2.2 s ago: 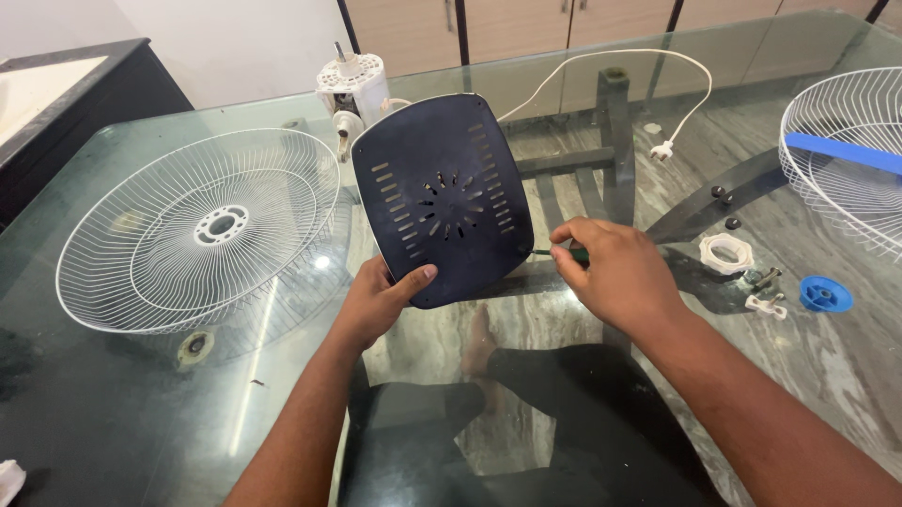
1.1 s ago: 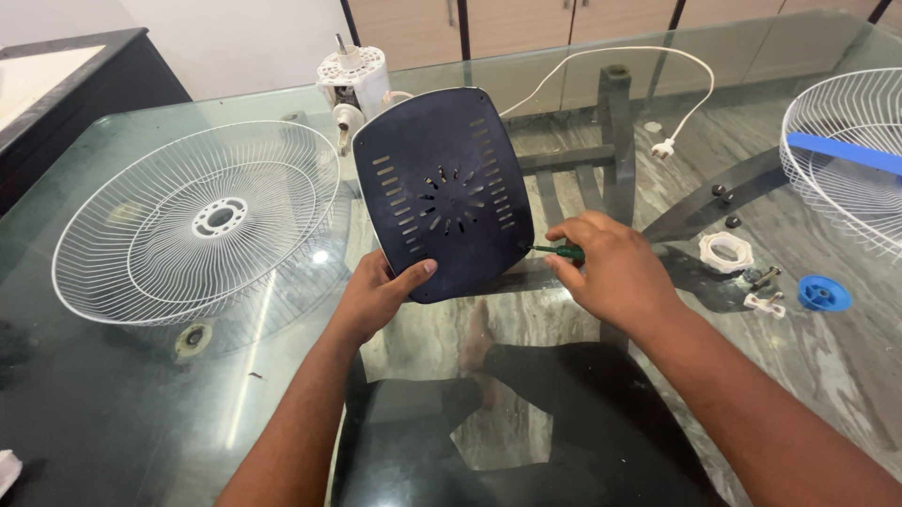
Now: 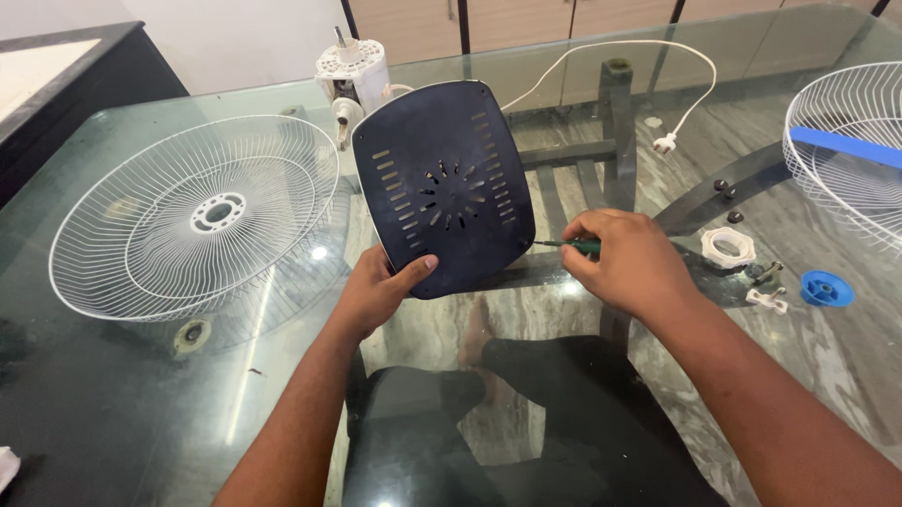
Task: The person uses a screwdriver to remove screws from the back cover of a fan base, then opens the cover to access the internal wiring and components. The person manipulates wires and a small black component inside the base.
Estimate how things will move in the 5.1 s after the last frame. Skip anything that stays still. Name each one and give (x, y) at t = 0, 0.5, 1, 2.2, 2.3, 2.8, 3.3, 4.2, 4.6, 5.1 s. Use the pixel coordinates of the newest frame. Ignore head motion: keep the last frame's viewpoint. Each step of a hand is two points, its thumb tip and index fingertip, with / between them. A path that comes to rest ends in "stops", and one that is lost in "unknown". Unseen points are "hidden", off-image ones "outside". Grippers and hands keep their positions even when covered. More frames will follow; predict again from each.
green-handled screwdriver: (575, 245) (570, 246) (569, 246) (565, 249) stops
right hand: (567, 252)/(572, 238) (562, 255)/(561, 234) (556, 255)/(559, 239) (548, 255)/(564, 237) (547, 256)/(563, 238) (566, 236)/(552, 234) (558, 260)/(561, 227) (550, 244)/(566, 248) (544, 251)/(558, 237) (547, 250)/(556, 241)

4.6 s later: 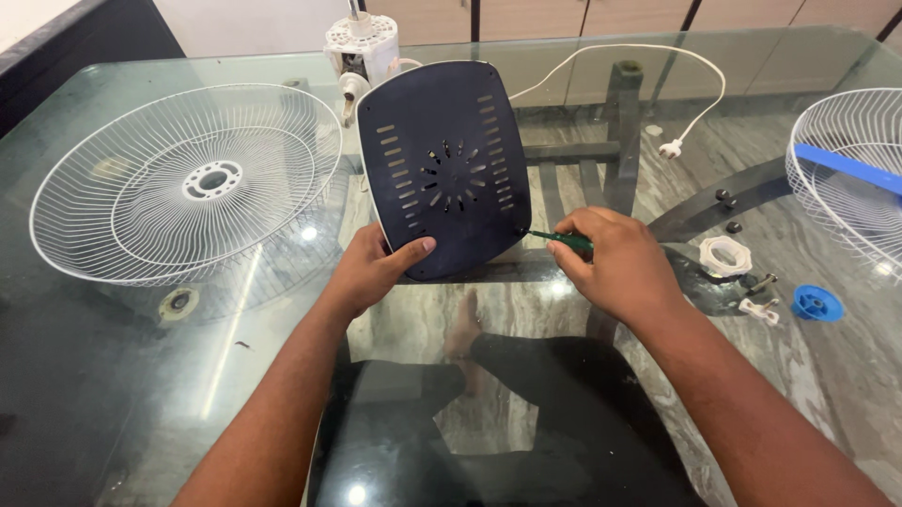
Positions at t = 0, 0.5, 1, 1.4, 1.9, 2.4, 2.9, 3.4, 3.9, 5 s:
green-handled screwdriver: (564, 239) (564, 242) (563, 242) (559, 243) (555, 246) (588, 222) (573, 230) (568, 234) (569, 234) (564, 240)
right hand: (549, 246)/(563, 233) (550, 246)/(560, 237) (551, 237)/(558, 232) (546, 239)/(558, 236) (544, 254)/(545, 240) (570, 220)/(576, 202) (555, 238)/(561, 227) (560, 246)/(552, 230) (552, 235)/(564, 230) (553, 242)/(561, 237)

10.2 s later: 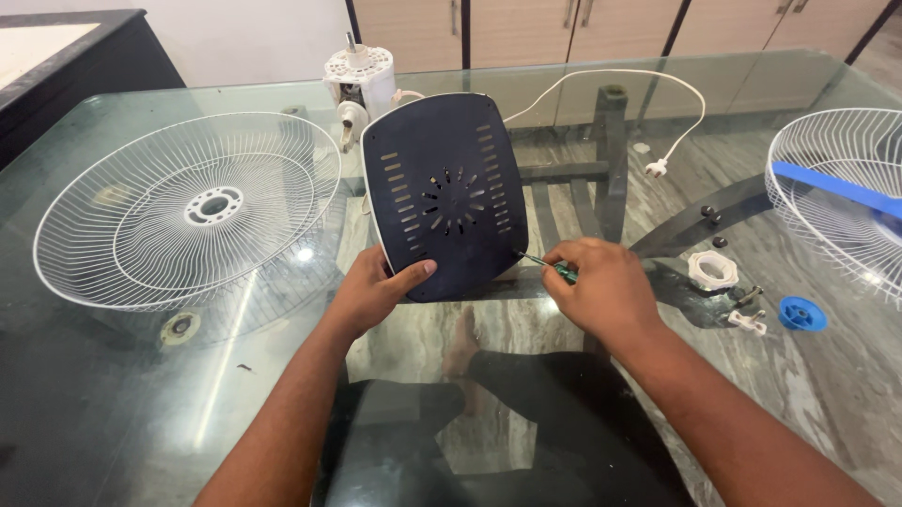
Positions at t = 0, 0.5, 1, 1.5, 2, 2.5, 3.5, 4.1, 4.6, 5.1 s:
green-handled screwdriver: (558, 268) (560, 269) (561, 271) (557, 267) (562, 266) (558, 262) (551, 267) (570, 251) (545, 252) (538, 257)
right hand: (546, 270)/(549, 259) (549, 269)/(549, 264) (547, 268)/(548, 261) (548, 266)/(549, 255) (547, 266)/(554, 247) (546, 266)/(547, 251) (539, 272)/(539, 259) (557, 253)/(561, 246) (526, 271)/(538, 246) (523, 267)/(527, 246)

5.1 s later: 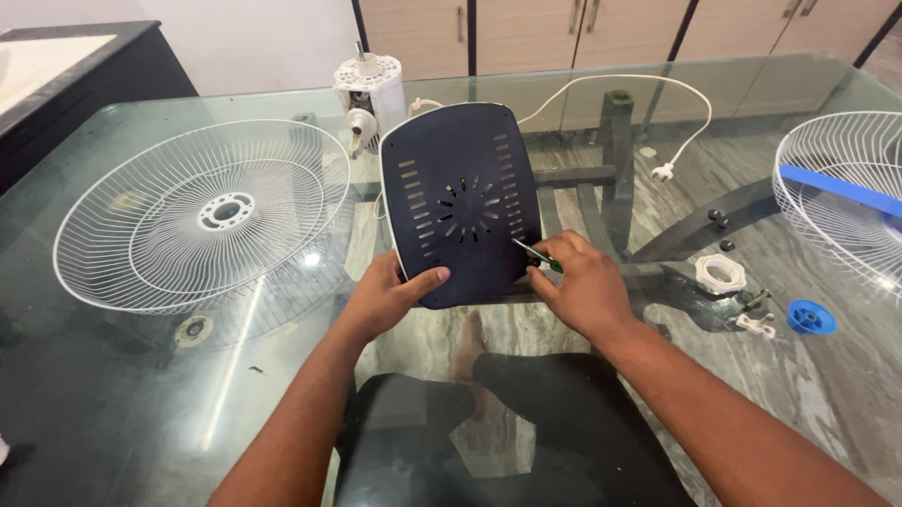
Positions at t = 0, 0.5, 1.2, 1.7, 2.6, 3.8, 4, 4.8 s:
green-handled screwdriver: (547, 261) (580, 248) (597, 241) (659, 213) (694, 216) (607, 227) (606, 221) (606, 231)
black rubber foot with screw: (534, 262) (555, 256) hidden hidden hidden (694, 240) stops
left hand: (443, 274)/(439, 262) (443, 275)/(440, 264) (445, 271)/(442, 263) (447, 269)/(443, 260) (448, 269)/(446, 260) (787, 400)/(783, 387) (793, 456)/(783, 438) (734, 440)/(673, 394)
right hand: (531, 270)/(535, 250) (551, 262)/(559, 250) (573, 248)/(578, 241) (636, 218)/(643, 207) (680, 230)/(687, 220) (591, 225)/(585, 224) (596, 224)/(590, 225) (592, 231)/(591, 229)

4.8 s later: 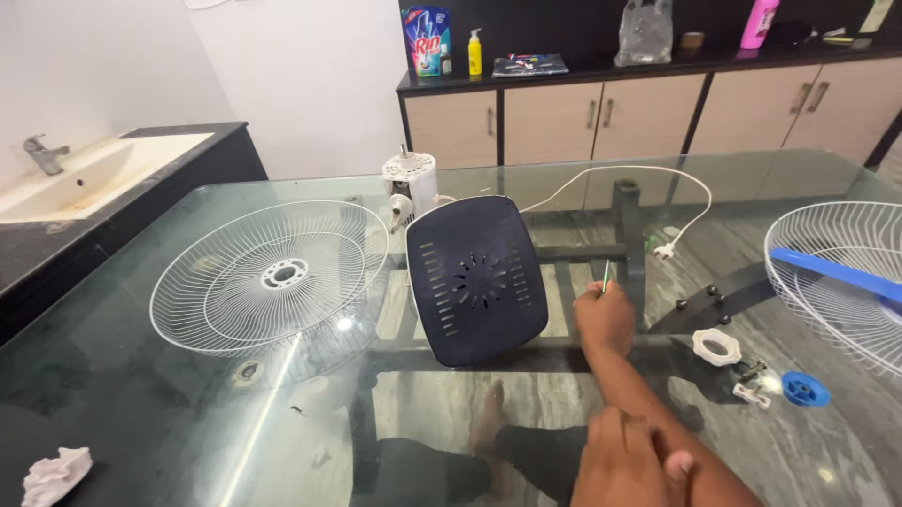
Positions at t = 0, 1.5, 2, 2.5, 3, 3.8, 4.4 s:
green-handled screwdriver: (606, 282) (597, 269) (573, 261) (561, 271) (566, 271) (566, 267) (560, 270)
fan base with dark vented cover: (476, 282) (476, 282) (482, 262) (473, 259) (479, 259) stops
left hand: (699, 454)/(651, 415) (487, 256)/(488, 248) (432, 273)/(412, 247) (421, 270)/(407, 260) (423, 265)/(411, 275) (404, 265)/(419, 272) (411, 265)/(415, 267)
right hand: (593, 281)/(593, 280) (586, 266)/(588, 274) (554, 261)/(552, 263) (532, 271)/(542, 264) (537, 271)/(550, 270) (549, 268)/(546, 276) (551, 267)/(549, 284)

